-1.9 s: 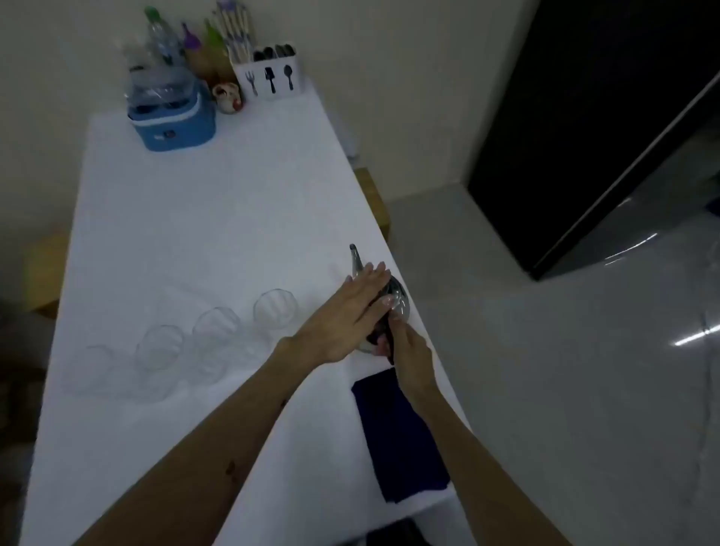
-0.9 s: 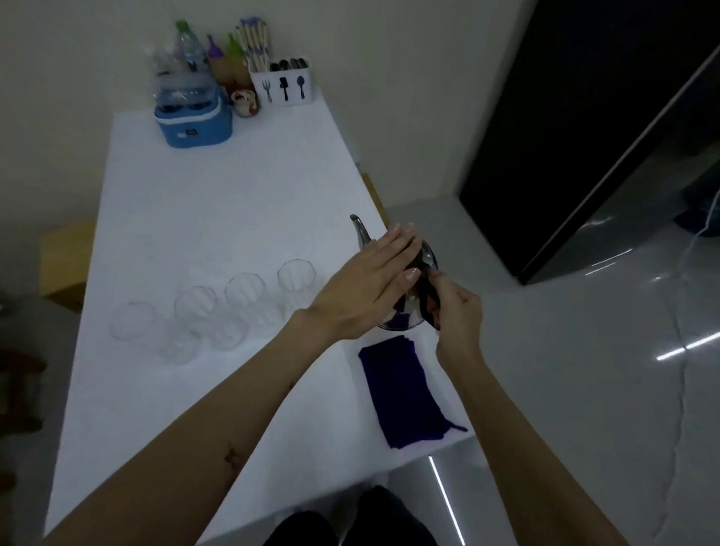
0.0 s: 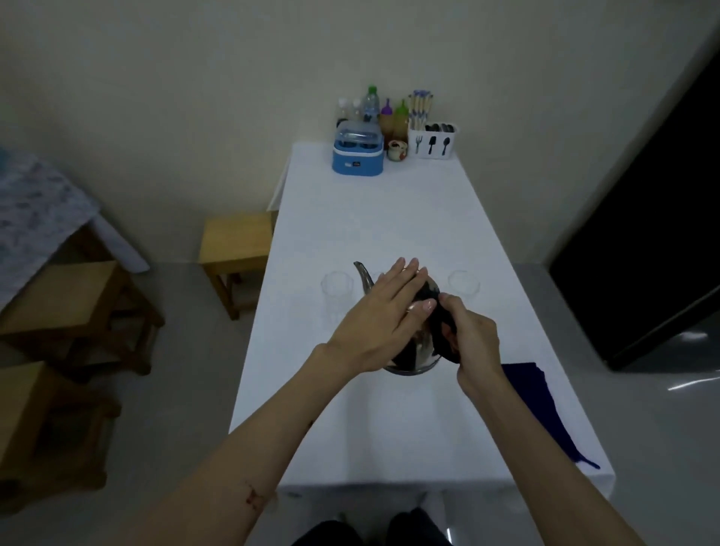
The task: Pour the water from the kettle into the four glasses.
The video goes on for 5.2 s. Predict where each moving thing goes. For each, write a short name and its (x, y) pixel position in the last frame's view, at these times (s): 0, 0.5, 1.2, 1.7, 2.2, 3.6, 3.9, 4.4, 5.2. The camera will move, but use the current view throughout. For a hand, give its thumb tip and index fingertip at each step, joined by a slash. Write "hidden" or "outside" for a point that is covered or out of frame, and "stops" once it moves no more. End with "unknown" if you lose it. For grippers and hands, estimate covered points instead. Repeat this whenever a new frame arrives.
left hand: (427, 301)/(422, 269) (403, 296)/(395, 264) (412, 292)/(402, 262) (410, 286)/(402, 258) (410, 288)/(401, 259) (407, 287)/(398, 258) (406, 285)/(396, 257) stops
right hand: (438, 295)/(429, 314) (416, 277)/(415, 309) (423, 273)/(425, 306) (422, 269)/(424, 298) (422, 271)/(425, 301) (418, 267)/(421, 298) (416, 265)/(419, 297) stops

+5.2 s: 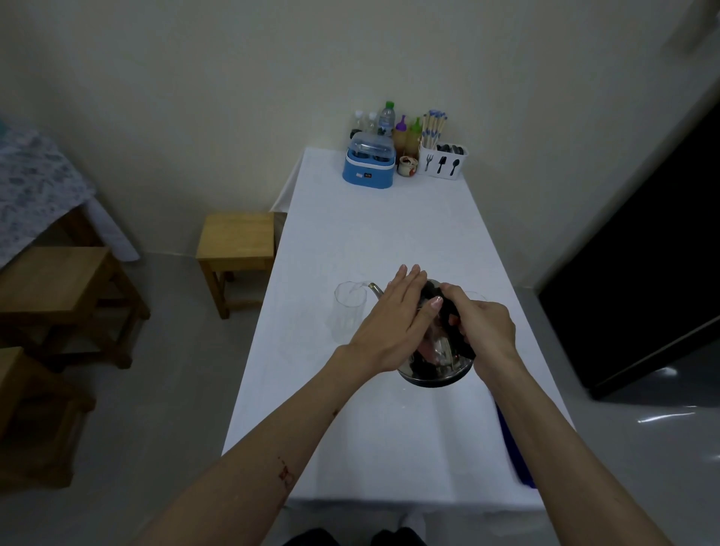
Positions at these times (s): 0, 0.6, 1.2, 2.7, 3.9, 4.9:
steel gooseneck kettle with black handle: (434, 339) (431, 341) (435, 333) (511, 330) stops
left hand: (435, 300)/(422, 274) (434, 301)/(422, 274) (460, 300)/(448, 264) (504, 298)/(482, 270) stops
right hand: (443, 283)/(442, 315) (443, 283)/(441, 319) (468, 293)/(464, 319) (509, 278)/(511, 312) stops

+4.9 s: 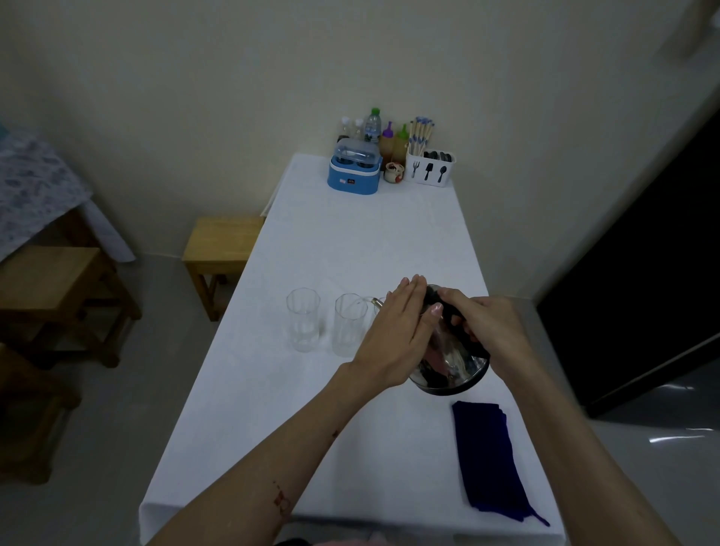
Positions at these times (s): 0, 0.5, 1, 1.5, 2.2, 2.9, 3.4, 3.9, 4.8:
steel gooseneck kettle with black handle: (444, 342) (442, 342) (439, 342) (435, 344) (423, 346) (475, 349) (486, 349) (496, 350) (497, 348)
left hand: (434, 307)/(421, 279) (432, 307)/(419, 278) (429, 305)/(418, 278) (426, 306)/(416, 280) (427, 308)/(418, 279) (472, 314)/(457, 284) (477, 313)/(460, 286) (485, 310)/(468, 282) (484, 308)/(469, 280)
right hand: (440, 286)/(446, 321) (438, 285)/(443, 321) (436, 286)/(442, 321) (435, 286)/(440, 321) (436, 294)/(437, 327) (475, 296)/(479, 329) (479, 292)/(484, 321) (490, 288)/(491, 313) (491, 285)/(492, 311)

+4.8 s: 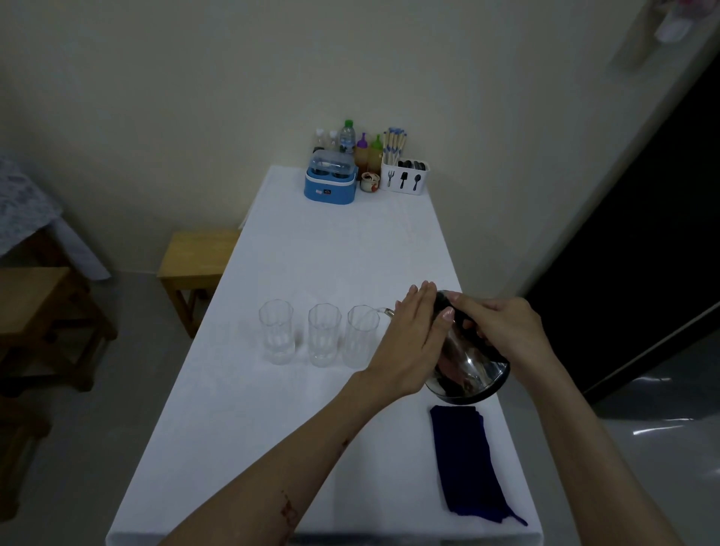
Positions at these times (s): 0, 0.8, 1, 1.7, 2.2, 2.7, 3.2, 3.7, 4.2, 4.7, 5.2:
steel gooseneck kettle with black handle: (460, 351) (460, 349) (459, 347) (455, 345) (453, 344) (452, 344) (452, 343) (450, 347) (436, 360) (487, 356) (495, 352)
left hand: (445, 312)/(433, 286) (444, 310)/(432, 284) (443, 308)/(430, 283) (438, 306)/(426, 280) (436, 305)/(424, 280) (435, 305)/(424, 280) (435, 304)/(425, 280) (434, 309)/(424, 284) (458, 323)/(444, 293) (486, 321)/(466, 294) (483, 317)/(462, 294)
right hand: (451, 290)/(455, 314) (448, 288)/(456, 320) (447, 288)/(458, 321) (442, 284)/(454, 318) (440, 284)/(451, 318) (439, 284)/(448, 315) (440, 282)/(451, 318) (438, 288)/(445, 318) (460, 317)/(460, 349) (489, 306)/(491, 338) (484, 297)/(491, 329)

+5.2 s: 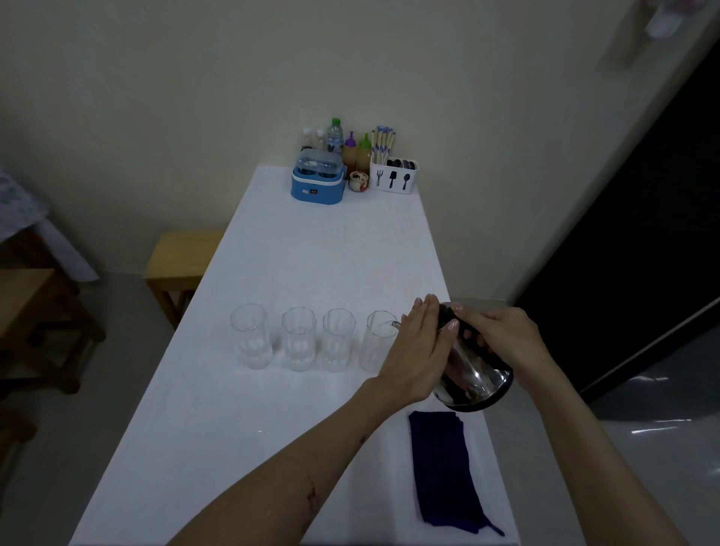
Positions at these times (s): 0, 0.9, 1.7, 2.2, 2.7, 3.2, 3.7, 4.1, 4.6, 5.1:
steel gooseneck kettle with black handle: (465, 359) (475, 352) (476, 350) (475, 349) (474, 348) stops
right hand: (454, 302)/(462, 335) (457, 293)/(467, 326) (455, 289)/(470, 326) (455, 289)/(469, 324) (454, 287)/(469, 322) (452, 287)/(466, 321) (451, 286)/(468, 321) stops

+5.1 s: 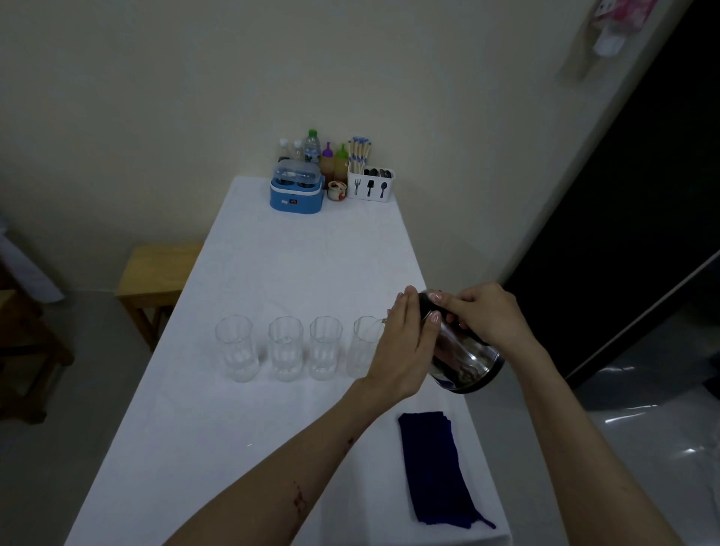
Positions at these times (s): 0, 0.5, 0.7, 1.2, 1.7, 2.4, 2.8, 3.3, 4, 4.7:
steel gooseneck kettle with black handle: (456, 343) (455, 344) (455, 343) (453, 342) (451, 341) (442, 344) stops
left hand: (434, 313)/(414, 288) (432, 315)/(413, 290) (432, 314)/(412, 290) (431, 313)/(412, 289) (428, 312)/(409, 287) (419, 318)/(401, 295) (414, 321)/(396, 299) stops
right hand: (430, 289)/(448, 320) (429, 290)/(447, 322) (428, 291)/(447, 322) (427, 291)/(446, 322) (425, 290)/(443, 321) (415, 296)/(437, 325) (410, 299)/(427, 322) stops

